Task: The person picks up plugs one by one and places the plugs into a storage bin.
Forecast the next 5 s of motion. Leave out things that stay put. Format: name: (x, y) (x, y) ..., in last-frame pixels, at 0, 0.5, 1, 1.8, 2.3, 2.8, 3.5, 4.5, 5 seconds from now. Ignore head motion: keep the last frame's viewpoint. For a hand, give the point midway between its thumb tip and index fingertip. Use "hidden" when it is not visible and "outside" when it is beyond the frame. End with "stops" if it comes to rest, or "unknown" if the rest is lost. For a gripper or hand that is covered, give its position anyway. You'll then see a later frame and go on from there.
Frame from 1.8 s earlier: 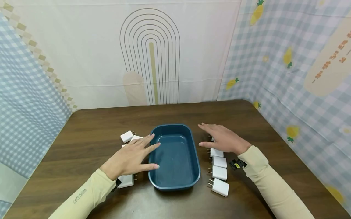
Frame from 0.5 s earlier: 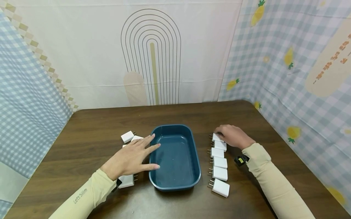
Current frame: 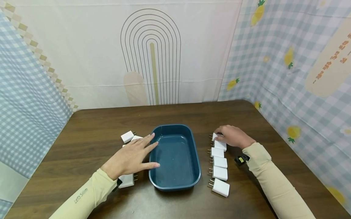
teal plastic storage bin: (174, 157) (173, 155) (171, 154) (171, 152) stops
white charger plug: (218, 137) (217, 137) (218, 137) (218, 136) (217, 134) (212, 132) (202, 136) (191, 146) (186, 154)
left hand: (160, 153) (159, 149) (158, 147) (158, 144) (158, 144) unknown
right hand: (216, 137) (215, 137) (216, 136) (216, 135) (216, 133) (210, 131) (200, 135) (189, 146) (184, 153)

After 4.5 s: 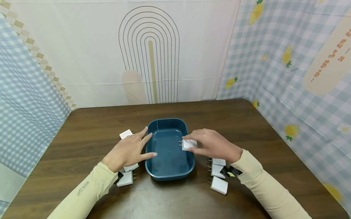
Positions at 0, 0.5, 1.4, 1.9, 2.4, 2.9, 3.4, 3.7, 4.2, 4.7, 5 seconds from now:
white charger plug: (189, 145) (185, 152) (183, 158) (183, 162) (182, 164) (182, 165) stops
right hand: (187, 144) (183, 152) (181, 159) (181, 163) (180, 165) (179, 167) (179, 166) (179, 165) (185, 152) (201, 145) (211, 140)

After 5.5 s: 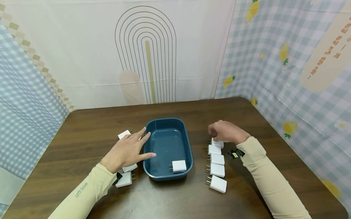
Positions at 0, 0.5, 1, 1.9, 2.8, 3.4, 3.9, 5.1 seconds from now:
white charger plug: (217, 143) (217, 143) (217, 142) (216, 141) (214, 138) (208, 135) (203, 135) (197, 138)
right hand: (214, 138) (215, 140) (215, 142) (213, 141) (211, 140) (205, 135) (200, 135) (193, 138)

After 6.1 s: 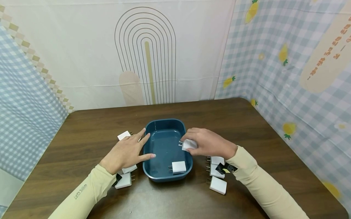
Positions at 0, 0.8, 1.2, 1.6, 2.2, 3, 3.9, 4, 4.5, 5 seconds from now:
white charger plug: (189, 145) (184, 149) (182, 151) (181, 152) (180, 153) (180, 156) stops
right hand: (186, 146) (180, 150) (178, 152) (177, 153) (176, 154) (176, 157) (176, 158) stops

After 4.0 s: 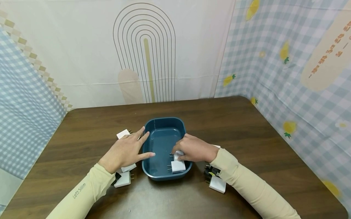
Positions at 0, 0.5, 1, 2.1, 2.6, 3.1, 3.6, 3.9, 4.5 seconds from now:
right hand: (176, 158) (175, 159) (175, 159) (174, 160) (174, 160) (177, 149) (185, 135) (193, 138) (207, 146)

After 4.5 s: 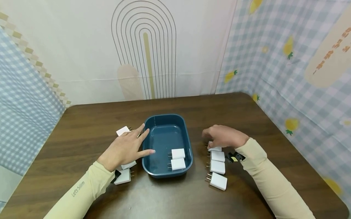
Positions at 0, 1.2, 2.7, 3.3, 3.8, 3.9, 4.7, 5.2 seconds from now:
white charger plug: (214, 147) (213, 146) (205, 138) (202, 134) (200, 131) (198, 130) (189, 132) (186, 133)
right hand: (207, 143) (210, 148) (204, 140) (199, 135) (196, 132) (195, 132) (184, 133) (181, 134)

